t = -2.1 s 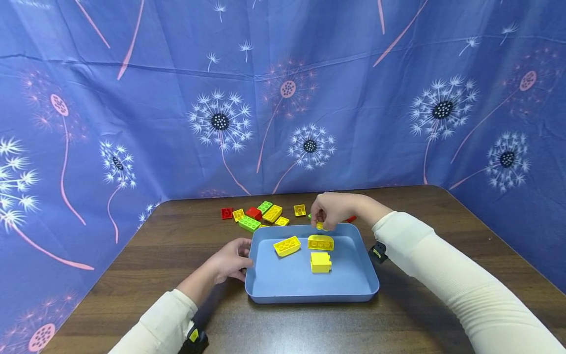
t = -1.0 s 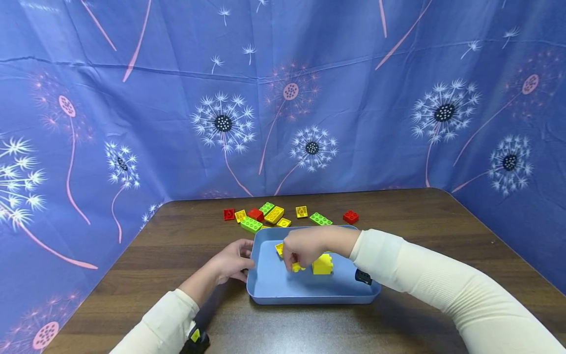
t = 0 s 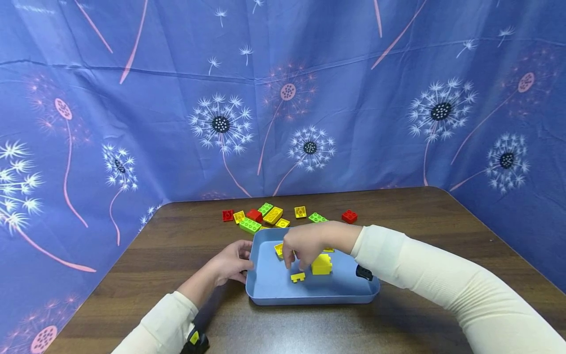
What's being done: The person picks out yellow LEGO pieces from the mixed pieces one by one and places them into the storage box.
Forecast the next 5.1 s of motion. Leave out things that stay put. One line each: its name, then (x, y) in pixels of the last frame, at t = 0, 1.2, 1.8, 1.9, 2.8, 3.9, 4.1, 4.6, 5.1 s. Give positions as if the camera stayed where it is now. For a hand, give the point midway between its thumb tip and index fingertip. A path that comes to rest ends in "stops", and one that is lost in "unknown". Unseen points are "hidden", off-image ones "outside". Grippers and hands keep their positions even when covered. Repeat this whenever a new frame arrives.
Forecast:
square yellow LEGO brick: (300, 211) (300, 211) (300, 211) (300, 211) (297, 212) (304, 209) (303, 207) (303, 209) (304, 227)
right hand: (300, 272) (310, 231) (310, 214) (308, 212) (302, 216) (310, 214) (311, 212) (308, 215) (307, 237)

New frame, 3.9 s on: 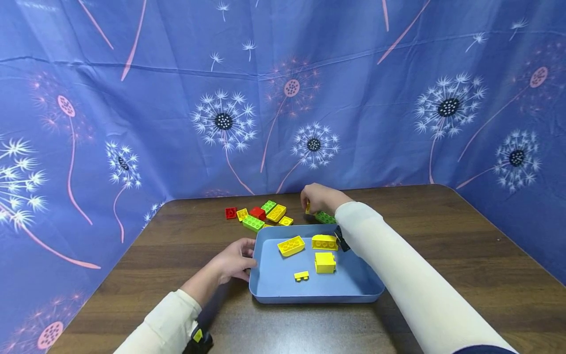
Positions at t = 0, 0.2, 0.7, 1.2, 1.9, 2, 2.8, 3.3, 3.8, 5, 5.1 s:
square yellow LEGO brick: (308, 207) (307, 206) (307, 208) (308, 226) (304, 255) (304, 256) (306, 262) stops
left hand: (263, 257) (263, 257) (263, 257) (263, 258) (263, 257) (263, 257) (263, 258) (264, 257) (259, 252) (275, 248) (276, 249)
right hand: (314, 212) (314, 210) (311, 214) (310, 235) (309, 265) (309, 266) (307, 267) (310, 263) (321, 253) (341, 249) (344, 248)

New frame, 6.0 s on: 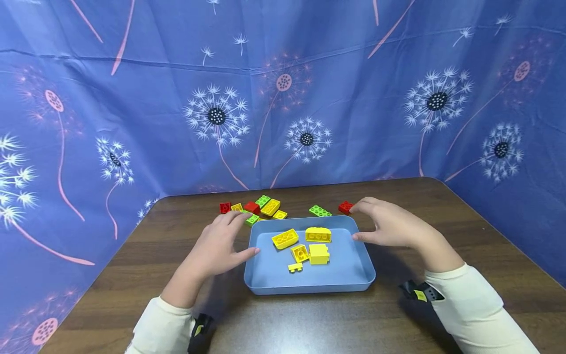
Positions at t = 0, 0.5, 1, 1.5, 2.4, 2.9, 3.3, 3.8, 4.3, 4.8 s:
left hand: (259, 235) (250, 230) (245, 227) (244, 229) (249, 232) (245, 222) (246, 211) (240, 209) stops
right hand: (359, 227) (370, 228) (368, 238) (362, 241) stops

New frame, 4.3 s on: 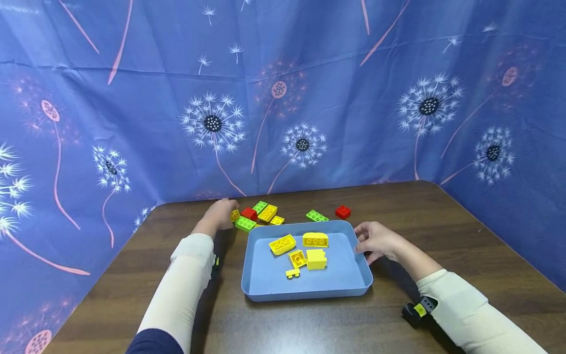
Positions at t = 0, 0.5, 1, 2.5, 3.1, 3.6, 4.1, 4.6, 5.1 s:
square yellow LEGO brick: (235, 215) (235, 216) (235, 216) (253, 231) (266, 260) (269, 271) (272, 276) stops
left hand: (237, 218) (237, 218) (237, 218) (262, 235) (275, 265) (279, 278) (281, 272) (285, 260) (283, 226)

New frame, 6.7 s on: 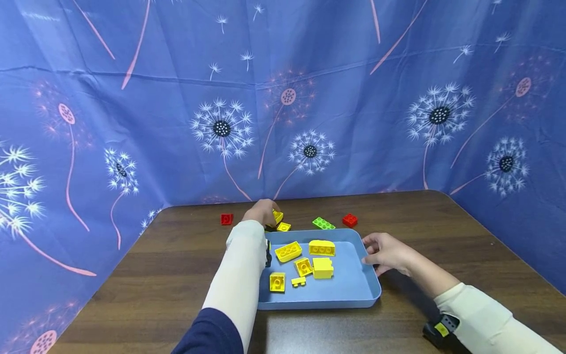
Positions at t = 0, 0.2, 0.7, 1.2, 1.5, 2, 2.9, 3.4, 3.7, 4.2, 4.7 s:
long yellow LEGO brick: (277, 216) (275, 215) (276, 210) (292, 202) (299, 202) (297, 205) (275, 238) (271, 257) (274, 264) stops
left hand: (282, 220) (280, 219) (281, 213) (297, 204) (304, 203) (303, 208) (281, 243) (279, 262) (279, 269) (281, 268) (281, 258)

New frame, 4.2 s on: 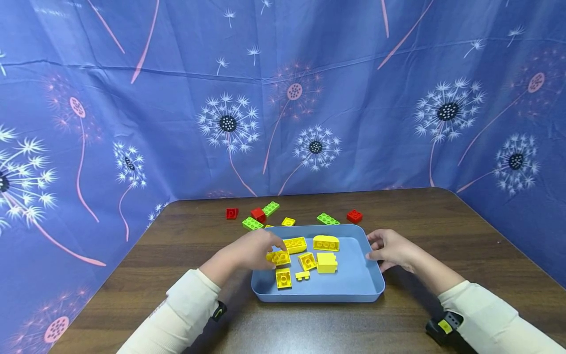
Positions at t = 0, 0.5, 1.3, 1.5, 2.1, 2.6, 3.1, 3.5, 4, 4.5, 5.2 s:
left hand: (285, 262) (286, 253) (297, 216) (299, 209) (303, 207) (298, 212) (299, 222) (297, 224) (296, 222) (297, 214) (299, 220)

